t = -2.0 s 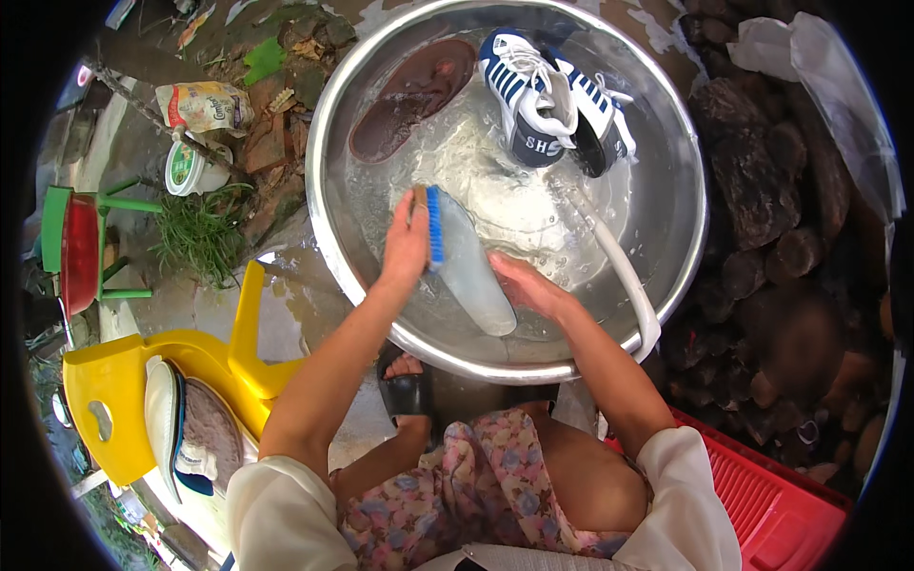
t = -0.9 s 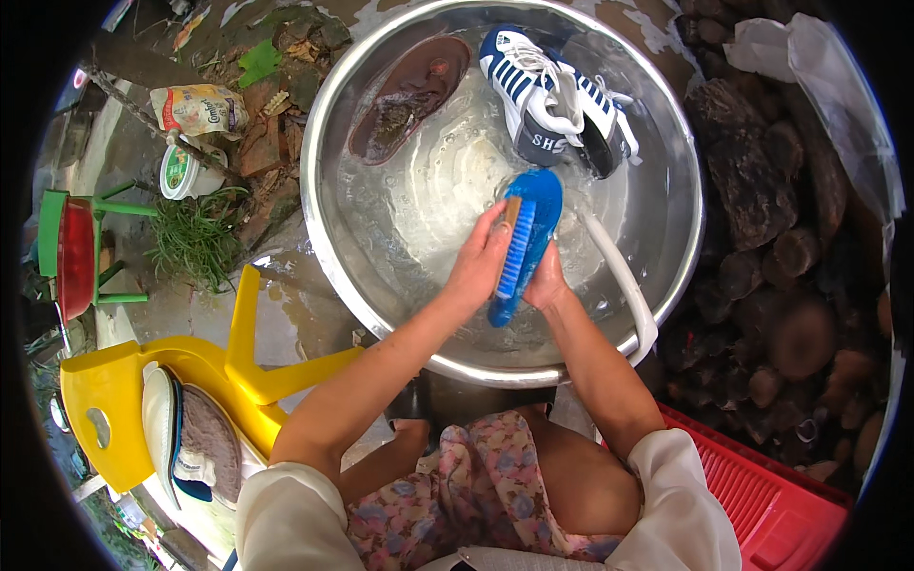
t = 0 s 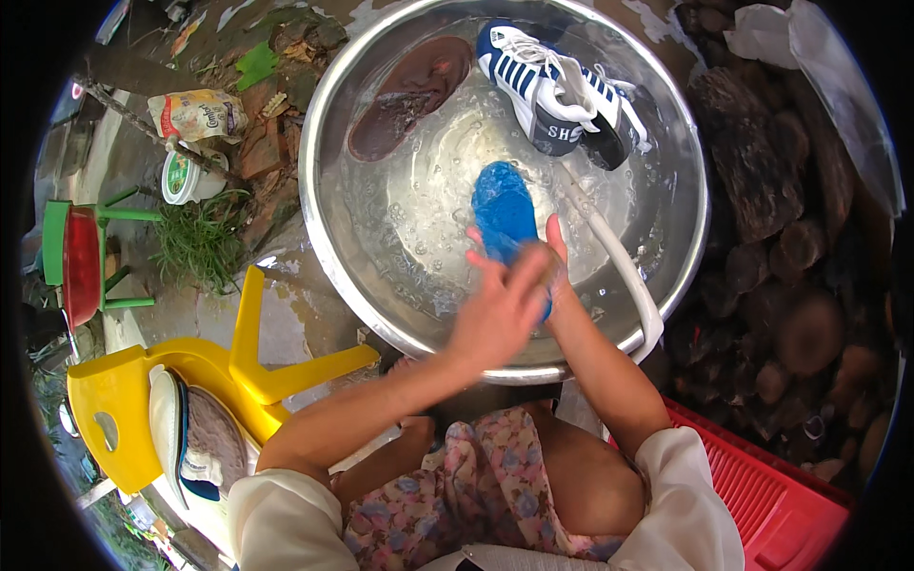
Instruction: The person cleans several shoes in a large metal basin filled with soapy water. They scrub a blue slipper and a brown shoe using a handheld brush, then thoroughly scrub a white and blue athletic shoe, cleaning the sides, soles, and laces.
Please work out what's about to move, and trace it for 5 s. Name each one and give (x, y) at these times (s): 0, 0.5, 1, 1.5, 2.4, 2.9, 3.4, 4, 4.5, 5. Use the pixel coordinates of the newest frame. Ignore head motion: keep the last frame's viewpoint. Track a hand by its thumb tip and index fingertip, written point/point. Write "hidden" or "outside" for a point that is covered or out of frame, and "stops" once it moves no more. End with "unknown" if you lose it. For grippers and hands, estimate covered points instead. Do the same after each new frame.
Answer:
wooden scrub brush with blue bristles: (534, 278) (456, 193) (473, 206) (468, 253) (325, 231) (469, 228) (507, 191) (531, 193) (571, 208) (601, 171)
blue and grey insole: (508, 233) (495, 257) (497, 261) (506, 244) (439, 375) (315, 193) (123, 433) (170, 431) stops
left hand: (536, 298)/(537, 254) (474, 199)/(462, 172) (482, 226)/(484, 185) (467, 249)/(454, 222) (268, 191)/(364, 158) (370, 188)/(380, 136) (147, 448)/(108, 409) (195, 446)/(156, 386) unknown
right hand: (555, 213)/(486, 218) (538, 216)/(473, 219) (507, 230)/(478, 228) (505, 257)/(503, 212) (282, 223)/(293, 207) (393, 157)/(396, 147) (464, 134)/(472, 139) (479, 141)/(492, 123) (526, 136)/(530, 116) (590, 100)/(577, 108)

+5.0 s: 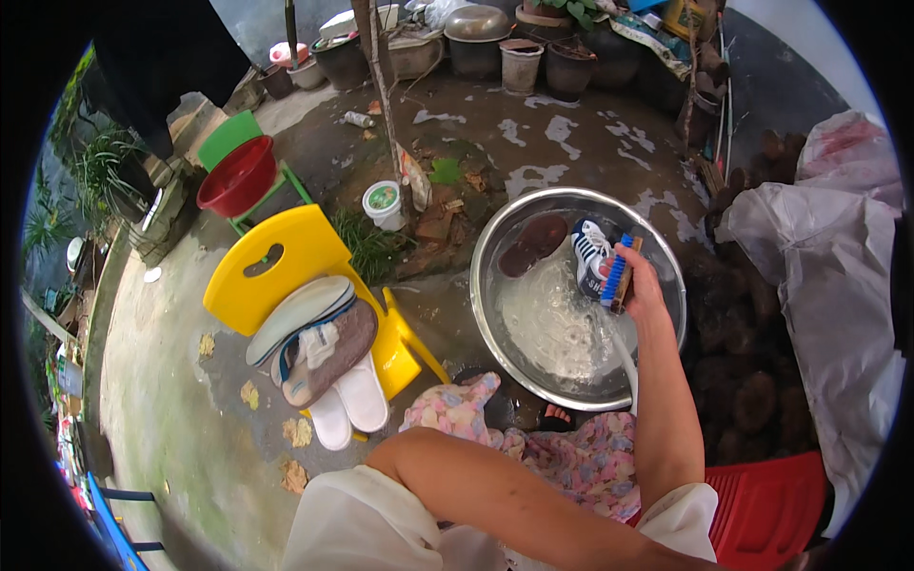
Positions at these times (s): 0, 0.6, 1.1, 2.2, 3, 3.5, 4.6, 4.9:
wooden scrub brush with blue bristles: (620, 273) (568, 324) (513, 315) (504, 308) (561, 307) (554, 309) (560, 337) (517, 291)
brown slipper with white sole: (533, 244) (533, 244) (537, 255) (538, 332) (558, 333) (558, 339) (555, 344) (555, 336)
left hand: outside (550, 313)/(544, 316) (518, 305)/(518, 308) (509, 296)/(504, 301) (562, 320)/(556, 290) (558, 324)/(557, 299) (559, 350)/(563, 328) (524, 294)/(511, 280)
right hand: (619, 246)/(616, 251) (559, 300)/(560, 309) (524, 280)/(526, 283) (565, 329)/(578, 322) (577, 315)/(555, 309) (576, 317)/(546, 313) (572, 331)/(553, 333) (576, 325)/(564, 325)

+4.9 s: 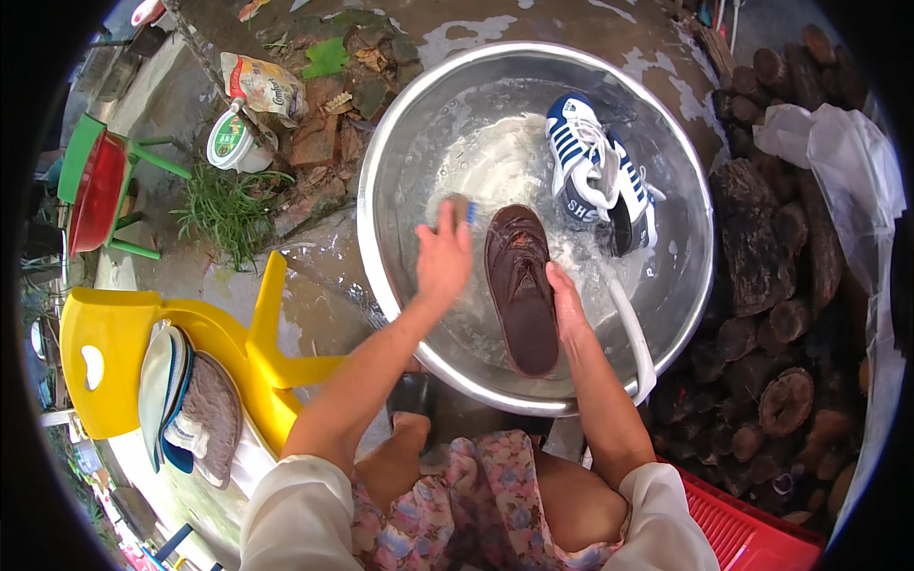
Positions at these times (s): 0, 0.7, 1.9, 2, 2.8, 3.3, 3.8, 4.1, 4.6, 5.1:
wooden scrub brush with blue bristles: (454, 221) (445, 269) (521, 277) (531, 294) (481, 241) (465, 244) (447, 223) (462, 261) (443, 213) (466, 248)
brown slipper with white sole: (521, 288) (492, 211) (526, 250) (521, 250) (505, 296) (508, 252) (497, 280) (508, 290) (499, 296) (492, 282)
left hand: (465, 226)/(443, 202) (451, 248)/(443, 244) (516, 295)/(516, 259) (520, 304)/(527, 270) (495, 263)/(487, 226) (466, 243)/(450, 215) (455, 226)/(440, 204) (463, 262)/(444, 235) (450, 231)/(444, 207) (466, 232)/(457, 220)
right hand: (552, 260)/(534, 258) (513, 202)/(516, 199) (560, 250)/(519, 247) (558, 249)/(514, 247) (530, 279)/(496, 285) (504, 280)/(533, 238) (500, 295)/(499, 272) (528, 272)/(529, 271) (530, 276)/(529, 280) (521, 253)/(505, 252)

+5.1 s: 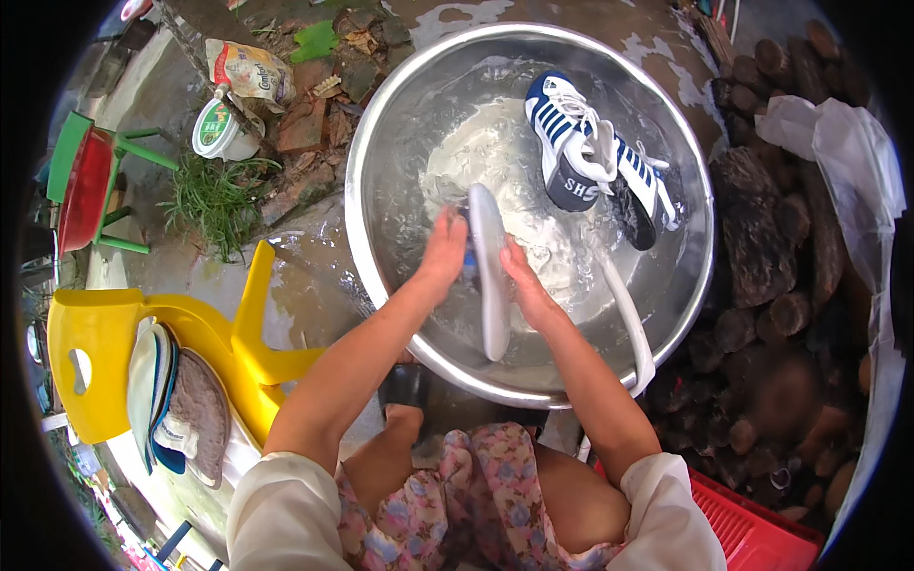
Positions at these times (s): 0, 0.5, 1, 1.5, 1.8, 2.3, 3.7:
wooden scrub brush with blue bristles: (461, 236) (512, 224) (540, 272) (469, 247) (506, 254) (537, 260) (438, 198)
brown slipper with white sole: (488, 271) (512, 281) (525, 266) (524, 258) (536, 253) (529, 282) (511, 285)
left hand: (461, 219)/(451, 207) (512, 247)/(516, 209) (539, 293)/(545, 254) (476, 246)/(465, 223) (511, 281)/(514, 244) (532, 274)/(536, 241) (456, 214)/(446, 191)
right hand: (518, 241)/(501, 240) (544, 231)/(498, 228) (563, 235)/(523, 231) (561, 225)/(529, 215) (577, 226)/(541, 211) (562, 237)/(528, 232) (507, 278)/(520, 250)

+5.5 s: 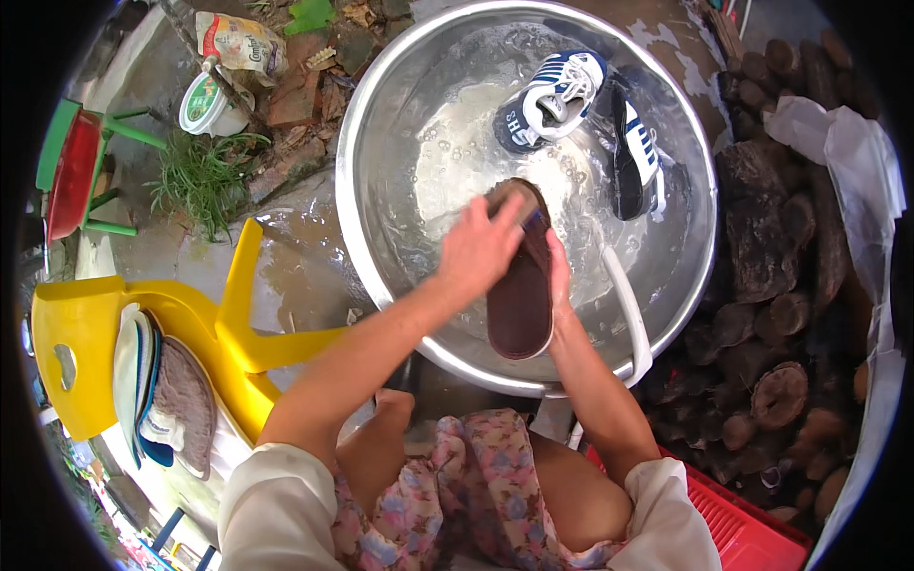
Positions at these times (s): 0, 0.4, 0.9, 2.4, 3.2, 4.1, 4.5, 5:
wooden scrub brush with blue bristles: (511, 208) (480, 218) (498, 203) (484, 243) (488, 336) (525, 293) (501, 305) (490, 290)
brown slipper with white sole: (520, 271) (523, 262) (529, 250) (543, 234) (296, 363) (122, 386) stops
left hand: (527, 253)/(527, 215) (488, 227)/(473, 197) (509, 225)/(504, 192) (491, 247)/(478, 214) (350, 393)/(249, 330) (236, 369)/(225, 325) (485, 333)/(515, 290) (484, 315)/(486, 265)
right hand: (560, 230)/(515, 221) (556, 222)/(513, 215) (570, 217)/(530, 205) (552, 234)/(572, 213) (563, 304)/(566, 262) (553, 303)/(573, 269) (508, 329)/(512, 292) (609, 278)/(617, 243)

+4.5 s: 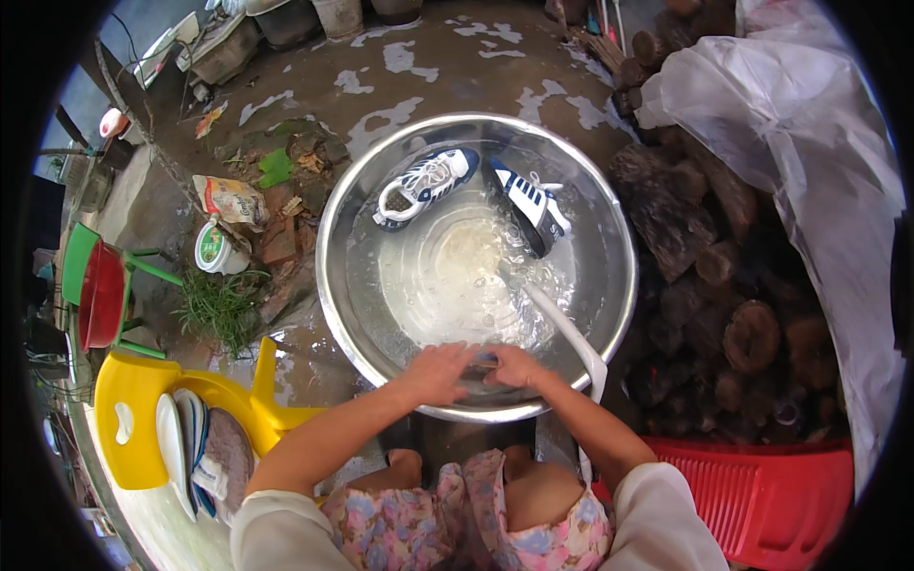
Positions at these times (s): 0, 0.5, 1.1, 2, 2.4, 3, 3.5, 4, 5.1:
wooden scrub brush with blue bristles: (478, 367) (465, 356) (462, 353) (444, 348) (438, 345) (447, 349) (453, 350) (445, 345) (447, 282)
white and blue sneaker: (530, 204) (530, 204) (530, 195) (524, 262) (508, 314) (480, 309) (480, 309) (472, 311) (481, 327)
white water hose: (571, 333) (576, 322) (624, 259) stops
left hand: (462, 386)/(476, 347) (460, 374)/(452, 335) (463, 372)/(446, 342) (456, 353)/(436, 337) (447, 340)/(431, 328) (450, 339)/(449, 336) (452, 339)/(453, 333) (448, 338)/(444, 330) (448, 294)/(437, 269)
right hand: (488, 383)/(486, 355) (558, 316)/(555, 285) (552, 226)/(558, 198) (523, 270)/(529, 266) (515, 326)/(515, 317) (529, 311)/(519, 294) (532, 402)/(516, 395) (497, 314)/(491, 322) (499, 308)/(477, 316)

